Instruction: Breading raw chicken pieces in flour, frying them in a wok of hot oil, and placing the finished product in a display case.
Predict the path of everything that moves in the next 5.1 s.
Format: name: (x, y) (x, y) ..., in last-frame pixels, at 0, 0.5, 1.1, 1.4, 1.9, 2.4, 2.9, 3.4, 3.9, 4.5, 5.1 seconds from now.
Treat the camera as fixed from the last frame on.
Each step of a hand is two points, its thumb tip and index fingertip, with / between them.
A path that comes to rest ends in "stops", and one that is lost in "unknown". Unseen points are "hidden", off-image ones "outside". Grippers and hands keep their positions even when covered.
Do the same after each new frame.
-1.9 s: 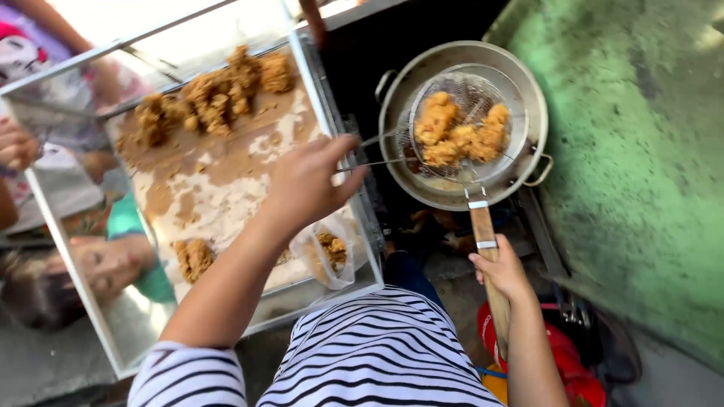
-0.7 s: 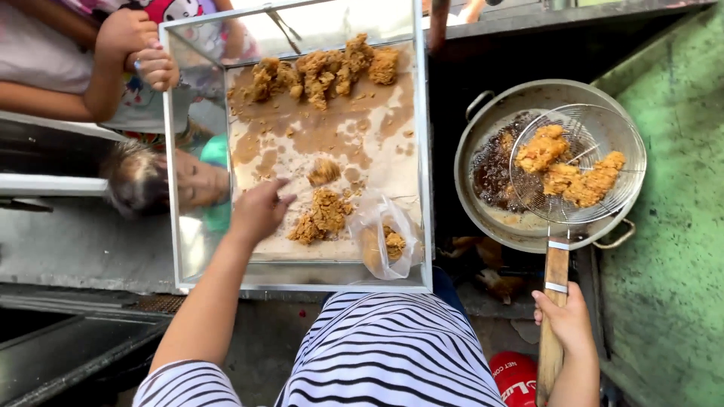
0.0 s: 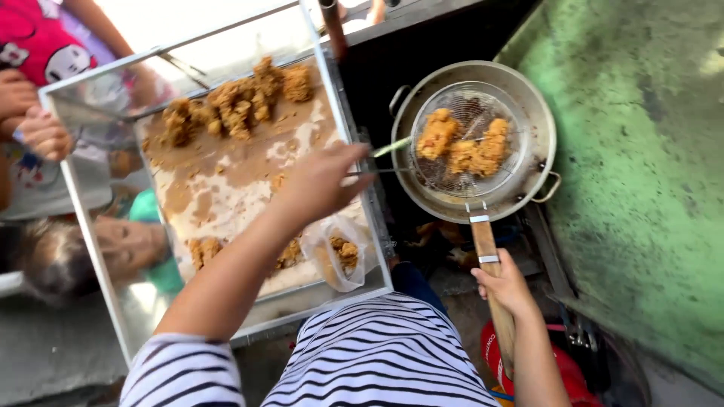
metal tongs: (382, 158) (319, 139) (249, 118) (215, 96) (270, 192) (243, 161) (457, 140) (203, 220) (131, 225) (485, 135) (476, 134)
wire strainer with wooden handle: (474, 194) (477, 203) (482, 201) (487, 194) (490, 201) (525, 184) (486, 185) (507, 189) (493, 178) (477, 189) (466, 191)
round fried chicken piece: (277, 197) (290, 178) (290, 178) (290, 178) (289, 204) stops
chunky fried chicken piece: (437, 133) (453, 129) (256, 96) (236, 94) hidden hidden hidden hidden hidden hidden hidden
oval fried chicken piece: (462, 156) (468, 159) (456, 159) (465, 152) (469, 160) (504, 142) (459, 132) (217, 197) (221, 242) stops
long fried chicken piece: (490, 148) (504, 150) (489, 151) (495, 145) (500, 155) (539, 137) (500, 121) (519, 140) (502, 126) (491, 127) (476, 132)
left hand: (372, 180)/(370, 155) (448, 154)/(444, 154) (230, 139)/(234, 140) (219, 105)/(209, 105) (265, 195)/(257, 205) (233, 181)/(227, 168) (448, 138)/(432, 143) (185, 229)/(186, 237) (119, 235)/(111, 248) (473, 143)/(458, 147) (460, 138)/(452, 147)
right hand: (475, 271)/(484, 257) (473, 282)/(482, 266) (479, 271)/(487, 262) (483, 265)/(492, 256) (483, 269)/(493, 262) (511, 248)/(522, 242) (480, 261)/(491, 250) (501, 255)/(513, 250) (493, 249)/(503, 235) (469, 260)/(481, 250) (458, 260)/(471, 251)

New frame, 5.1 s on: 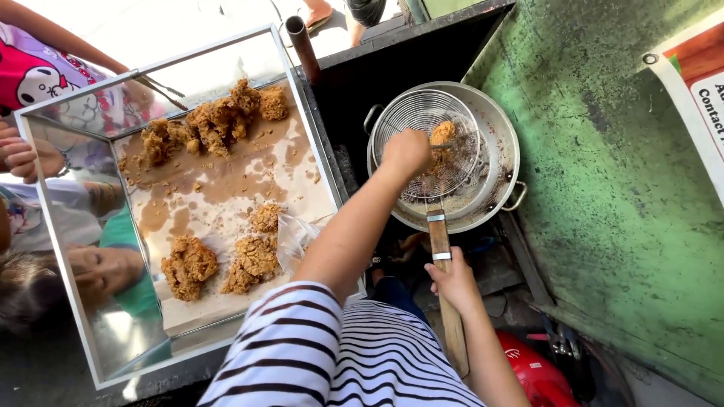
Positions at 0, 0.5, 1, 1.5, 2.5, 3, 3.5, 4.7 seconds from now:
metal tongs: (439, 146) (165, 199) (105, 266) (111, 247) (100, 256) (283, 164) hidden (446, 142)
wire strainer with wooden handle: (433, 199) (477, 195) (510, 191) (459, 205) (436, 187) (461, 200) (483, 207) (463, 191)
long fried chicken piece: (441, 145) (194, 180) (151, 262) stops
left hand: (424, 150)/(418, 159) (146, 221)/(147, 223) (101, 281)/(93, 286) (102, 270)/(91, 263) (95, 280)/(74, 275) (277, 182)/(272, 161) (405, 131)/(401, 136) (440, 142)/(431, 140)
right hand: (429, 265)/(441, 257) (467, 249)/(481, 245) (502, 236)/(524, 232) (461, 242)/(472, 238) (437, 227)/(442, 219) (460, 251)/(467, 243) (472, 261)/(480, 257) (453, 237)/(458, 232)

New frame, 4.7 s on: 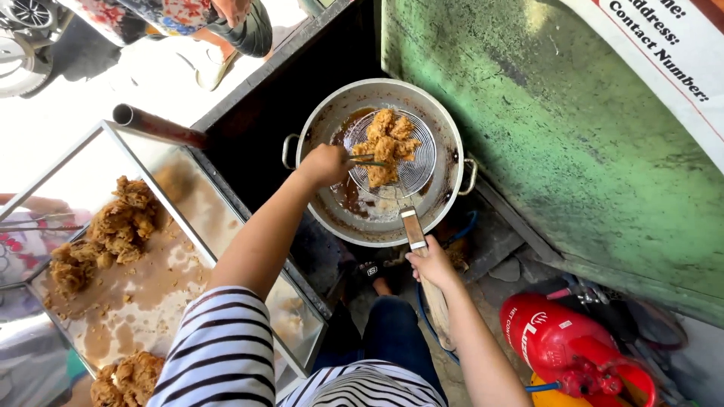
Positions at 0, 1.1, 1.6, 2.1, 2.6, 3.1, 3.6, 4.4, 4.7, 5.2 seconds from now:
metal tongs: (362, 161) (372, 195) (379, 191) (337, 176) (354, 181) (381, 205) (381, 197) (317, 179) (303, 180) (320, 184)
wire strainer with wooden handle: (404, 201) (378, 203) (391, 202) (403, 225) (398, 228) (401, 218) (390, 238) (392, 239) (396, 234) (394, 232)
large fried chicken piece: hidden hidden hidden (368, 143) (350, 144) (355, 137) (337, 162) (329, 163) (313, 166) (334, 170)
left hand: (354, 165)/(347, 163) (388, 232)/(369, 223) (390, 214)/(378, 221) (329, 187)/(315, 184) (346, 189)/(335, 183) (358, 219)/(364, 205) (364, 207)/(370, 198) (300, 183)/(290, 188) (285, 189)/(272, 189) (311, 192)/(293, 190)
right hand: (408, 256)/(414, 246) (435, 254)/(429, 265) (388, 281)/(395, 262) (416, 303)/(423, 292) (425, 314)/(427, 302) (423, 309)/(427, 298) (423, 330)/(426, 316) (420, 323)/(422, 309) (424, 315)/(426, 301) (424, 314)/(426, 300)

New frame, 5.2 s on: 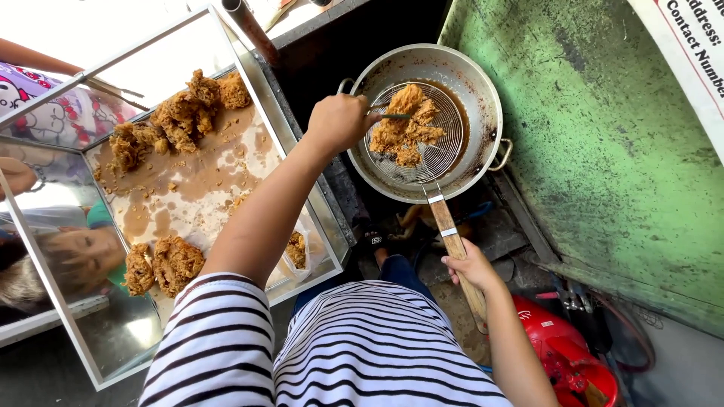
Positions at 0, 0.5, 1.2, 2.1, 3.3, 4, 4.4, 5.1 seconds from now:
metal tongs: (388, 114) (392, 104) (386, 123) (400, 106) (295, 76) (114, 317) (227, 156) (360, 55)
wire strainer with wooden handle: (431, 183) (429, 185) (426, 185) (430, 173) (428, 153) (424, 156) (418, 166) (425, 172)
large fried chicken piece: (404, 104) (409, 95) (403, 104) (413, 87) (332, 44) (150, 301) stops
oblong fried chicken piece: hidden hidden hidden hidden (396, 78) (398, 85) (390, 84) (380, 55)
small fried chicken piece: hidden hidden hidden (405, 143) (398, 129) (397, 136) (390, 140) (399, 141)
left hand: (379, 119)/(362, 116) (378, 111)/(364, 107) (379, 130)/(361, 128) (398, 109)/(381, 115) (283, 96)/(293, 107) (115, 320)/(99, 340) (223, 188)/(205, 174) (341, 60)/(333, 73)
right hand: (443, 260)/(447, 249) (438, 255)/(442, 247) (443, 267)/(443, 249) (449, 246)/(458, 240) (459, 221)/(466, 216) (456, 223)/(463, 219) (445, 243)/(449, 233) (444, 259)/(445, 238)

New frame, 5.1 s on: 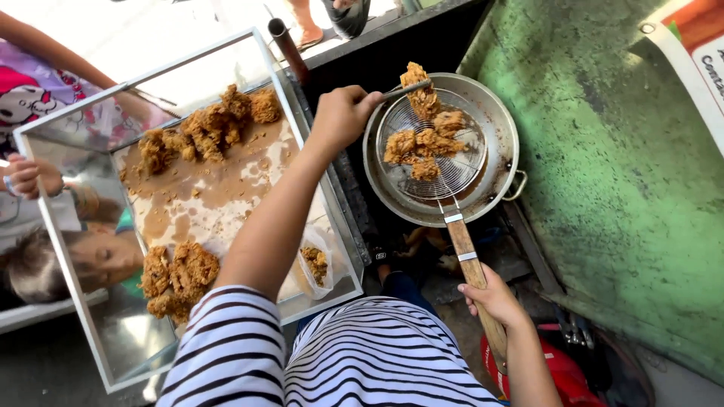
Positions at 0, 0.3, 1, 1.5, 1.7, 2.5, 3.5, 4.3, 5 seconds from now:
metal tongs: (402, 90) (222, 194) (160, 316) (340, 176) (393, 135) (325, 89) hidden (204, 98) (320, 119)
oblong fried chicken piece: (420, 90) (268, 185) (245, 303) stops
craggy fried chicken piece: (400, 146) (403, 142) (383, 153) (386, 139) (398, 143) (357, 84) hidden hidden hidden
small fried chicken piece: (424, 168) (431, 163) (416, 167) (419, 163) (424, 164) (432, 159) (419, 162) (227, 94) (254, 83)
knobbly fried chicken piece: (445, 133) (446, 129) (419, 134) (431, 125) (440, 126) (445, 126) (438, 125) (443, 135) (437, 135)
left hand: (383, 94)/(373, 103) (191, 208)/(188, 218) (159, 304)/(152, 330) (372, 143)/(367, 144) (380, 136)/(377, 141) (305, 94)/(300, 104) (394, 166)/(392, 150) (201, 103)/(190, 117) (287, 79)/(276, 98)
right hand: (461, 289)/(463, 268) (470, 277)/(478, 268) (465, 273)/(468, 263) (463, 283)/(464, 268) (464, 283)/(466, 268) (464, 278)/(472, 269) (458, 280)/(459, 265) (470, 278)/(473, 265) (461, 282)/(462, 266)

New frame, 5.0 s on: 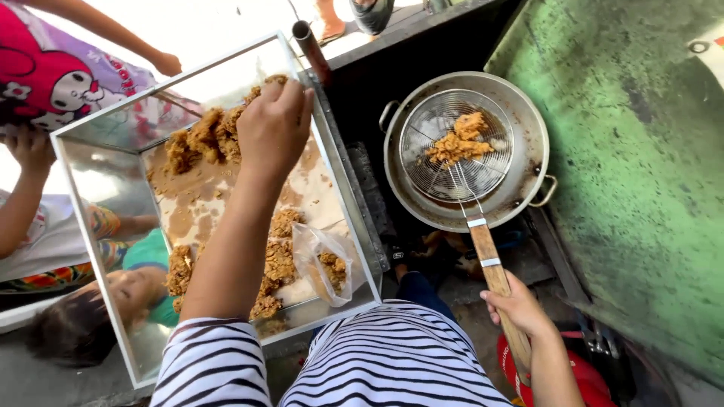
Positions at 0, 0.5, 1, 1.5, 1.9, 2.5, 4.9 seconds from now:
metal tongs: (341, 126) (430, 145) hidden hidden hidden hidden (159, 131)
wire strainer with wooden handle: (472, 206) (466, 209) (461, 201) (454, 209) (458, 203) (475, 206) hidden
knobbly fried chicken piece: (462, 140) (459, 137) (456, 139) (443, 147) (452, 139) (458, 137) (181, 124)
left hand: (309, 90)/(298, 109) (429, 115)/(422, 128) (437, 140)/(435, 140) (422, 144)/(424, 142) (431, 154)/(430, 153) (440, 153)/(433, 161) (178, 133)/(161, 137)
right hand: (481, 295)/(483, 278) (479, 300)/(480, 280) (479, 289)/(483, 272) (473, 297)/(474, 283) (476, 296)/(477, 279) (494, 288)/(507, 282) unknown

